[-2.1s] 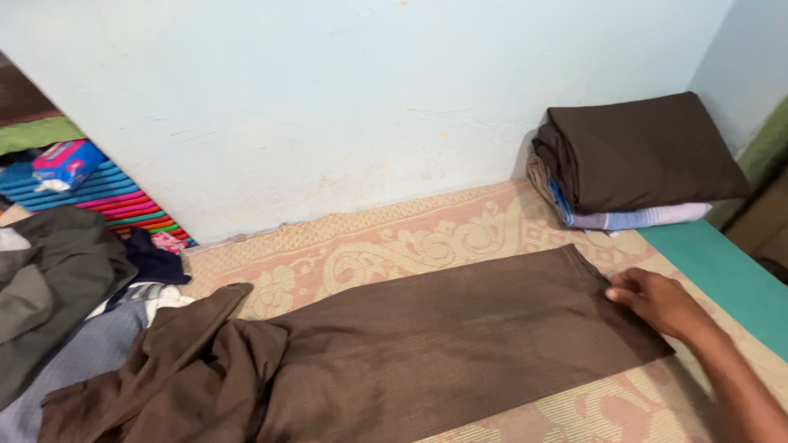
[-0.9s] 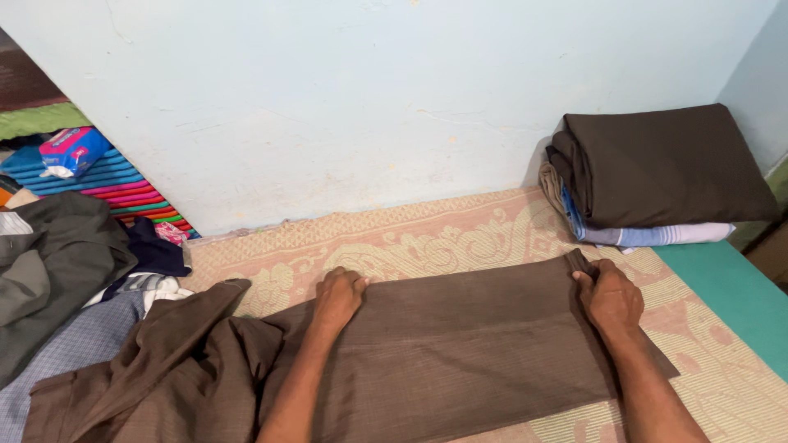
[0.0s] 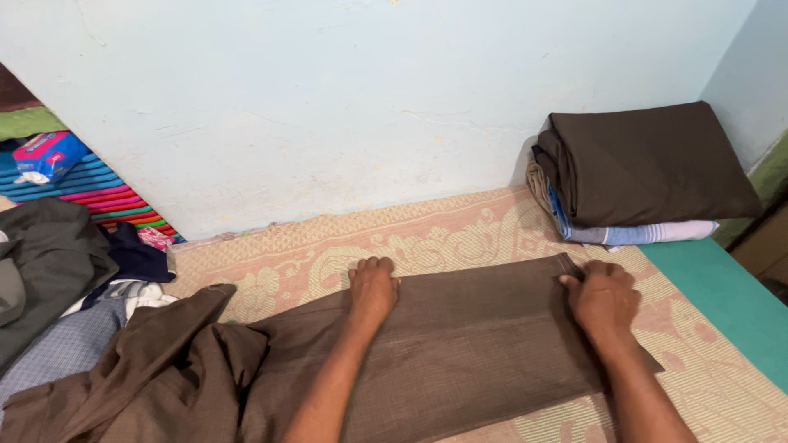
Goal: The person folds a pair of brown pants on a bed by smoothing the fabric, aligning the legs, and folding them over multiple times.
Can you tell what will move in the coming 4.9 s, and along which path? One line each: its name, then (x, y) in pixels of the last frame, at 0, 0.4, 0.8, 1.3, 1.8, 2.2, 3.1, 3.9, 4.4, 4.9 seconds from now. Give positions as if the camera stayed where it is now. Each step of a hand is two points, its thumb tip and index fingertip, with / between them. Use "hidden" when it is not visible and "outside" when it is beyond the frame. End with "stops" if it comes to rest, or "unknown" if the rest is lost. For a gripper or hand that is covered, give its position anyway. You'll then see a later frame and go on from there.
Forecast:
brown pants: (382, 363) (336, 367) (383, 366) (335, 366) (309, 365) (313, 362) (321, 369) stops
left hand: (402, 282)/(395, 273) (474, 383)/(471, 345) (382, 342)/(363, 306) (457, 433)/(448, 429) (400, 352)/(379, 319) (397, 348)/(384, 311) (417, 356)/(408, 322) (414, 358)/(418, 332) (437, 380)/(417, 326) (433, 378)/(415, 326)
right hand: (558, 278)/(583, 271) (437, 371)/(436, 308) (470, 328)/(489, 277) (446, 373)/(441, 320) (438, 421)/(418, 346) (454, 354)/(464, 294) (507, 300)/(528, 256) (410, 440)/(383, 414) (440, 363)/(438, 307) (459, 320)/(480, 268)

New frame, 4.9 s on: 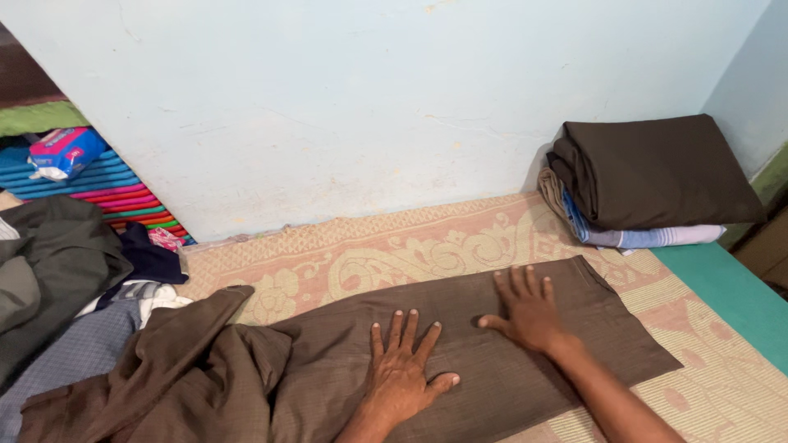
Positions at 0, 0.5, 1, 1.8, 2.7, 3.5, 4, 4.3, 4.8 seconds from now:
brown pants: (339, 367) (335, 368) (332, 381) (307, 388) (334, 395) (337, 398) (343, 402) (354, 404) (365, 399)
left hand: (458, 379)/(435, 327) (456, 372)/(422, 339) (454, 370)/(431, 328) (393, 429)/(372, 374) (483, 387)/(464, 346) (225, 397)/(177, 369) (132, 355)/(118, 356) (315, 309)/(341, 308) (371, 356)/(368, 329)
right hand: (477, 321)/(495, 270) (421, 342)/(415, 303) (543, 309)/(563, 275) (546, 305)/(571, 273) (544, 306)/(568, 274) (542, 307)/(563, 276) (541, 307)/(563, 277) (542, 308)/(565, 277) (550, 292)/(548, 274)

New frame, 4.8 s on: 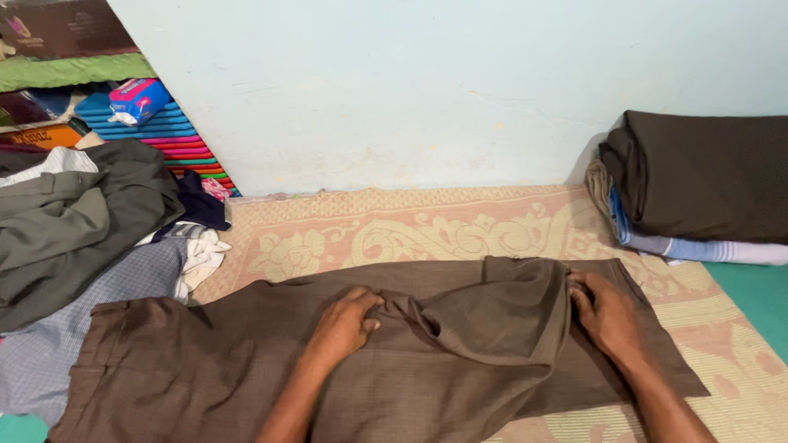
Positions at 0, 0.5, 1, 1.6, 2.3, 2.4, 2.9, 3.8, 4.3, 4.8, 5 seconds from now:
brown pants: (369, 359) (372, 348) (395, 361) (400, 348) (393, 347) (389, 348) (392, 357) (375, 347) (375, 336) (386, 336) (387, 336)
left hand: (380, 321)/(381, 296) (334, 286)/(337, 273) (391, 341)/(385, 313) (394, 347)/(389, 329) (382, 336)/(378, 316) (379, 335)/(373, 315) (384, 342)/(378, 340) (311, 287)/(303, 282) (311, 287)/(312, 284) (358, 376)/(360, 385) (361, 374)/(363, 377)
right hand: (573, 289)/(574, 271) (655, 263)/(649, 262) (610, 298)/(625, 277) (615, 293)/(610, 270) (654, 277)/(658, 268) (663, 277)/(667, 268) (653, 291)/(653, 283) (689, 267)/(689, 272) (654, 279)/(651, 281) (654, 341)/(654, 341) (638, 332)/(644, 326)

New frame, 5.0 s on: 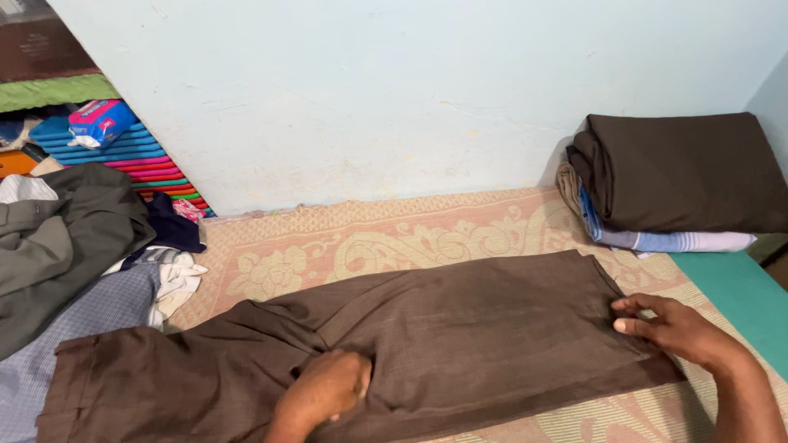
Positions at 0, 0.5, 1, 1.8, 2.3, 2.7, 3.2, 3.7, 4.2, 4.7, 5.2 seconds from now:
brown pants: (376, 345) (362, 354) (366, 354) (366, 355) (371, 354) (368, 352) (369, 350) (368, 347) (369, 349) (368, 347) (357, 351)
left hand: (351, 385)/(354, 388) (319, 303)/(315, 303) (338, 264)/(336, 265) (337, 271)/(336, 270) (336, 270)/(334, 270) (338, 273)/(335, 273) (358, 278)/(352, 273) stops
right hand: (617, 322)/(621, 316) (630, 310)/(613, 292) (659, 266)/(655, 271) (625, 305)/(615, 297) (601, 311)/(602, 312) (593, 303)/(600, 314) (614, 294)/(624, 298) (610, 296)/(612, 275) (602, 308)/(631, 300) (600, 309)/(627, 302) (549, 306)/(566, 316)

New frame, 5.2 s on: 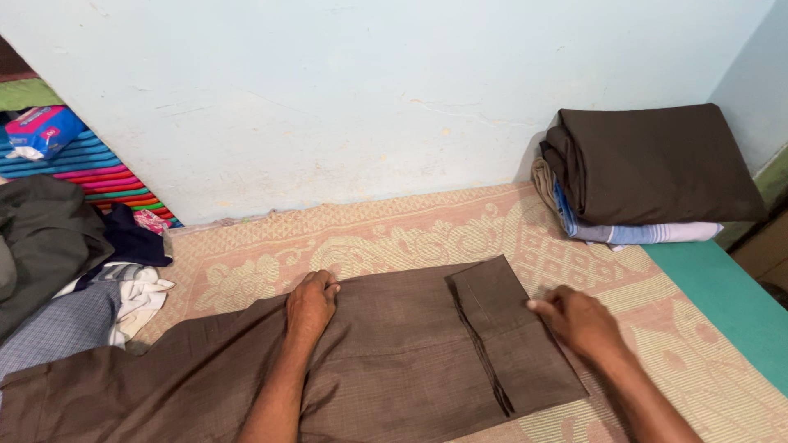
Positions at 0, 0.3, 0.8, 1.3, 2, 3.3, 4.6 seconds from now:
brown pants: (339, 363) (336, 366) (404, 360) (420, 357) (425, 359) (403, 352) (432, 357)
left hand: (337, 286)/(331, 284) (340, 290)/(333, 284) (395, 318)/(391, 280) (263, 346)/(243, 317) (153, 414)/(152, 399) (132, 408)/(125, 419) (172, 335)/(166, 334)
right hand: (530, 306)/(548, 315) (525, 305)/(545, 310) (628, 286)/(646, 290) (535, 306)/(542, 285) (530, 314)/(534, 289) (526, 307)/(536, 276) (540, 301)/(547, 274)

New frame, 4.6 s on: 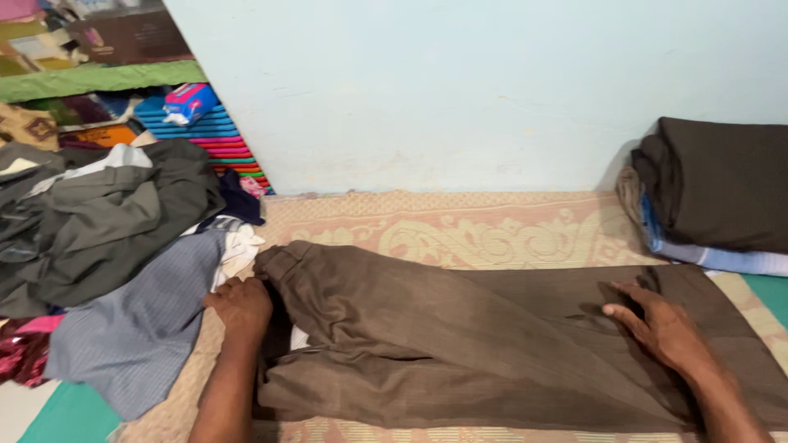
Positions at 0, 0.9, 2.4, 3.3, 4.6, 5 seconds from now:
brown pants: (486, 345) (439, 329) (442, 338) (458, 344) (463, 337) (470, 341)
left hand: (259, 285)/(254, 284) (263, 258)/(261, 251) (465, 422)/(466, 409) (430, 265)/(428, 262) (463, 399)/(467, 390) (287, 244)/(265, 245)
right hand: (607, 309)/(618, 284) (643, 295)/(677, 288) (665, 301)/(683, 290) (693, 328)/(702, 312) (626, 307)/(656, 308) (624, 304)/(660, 309)

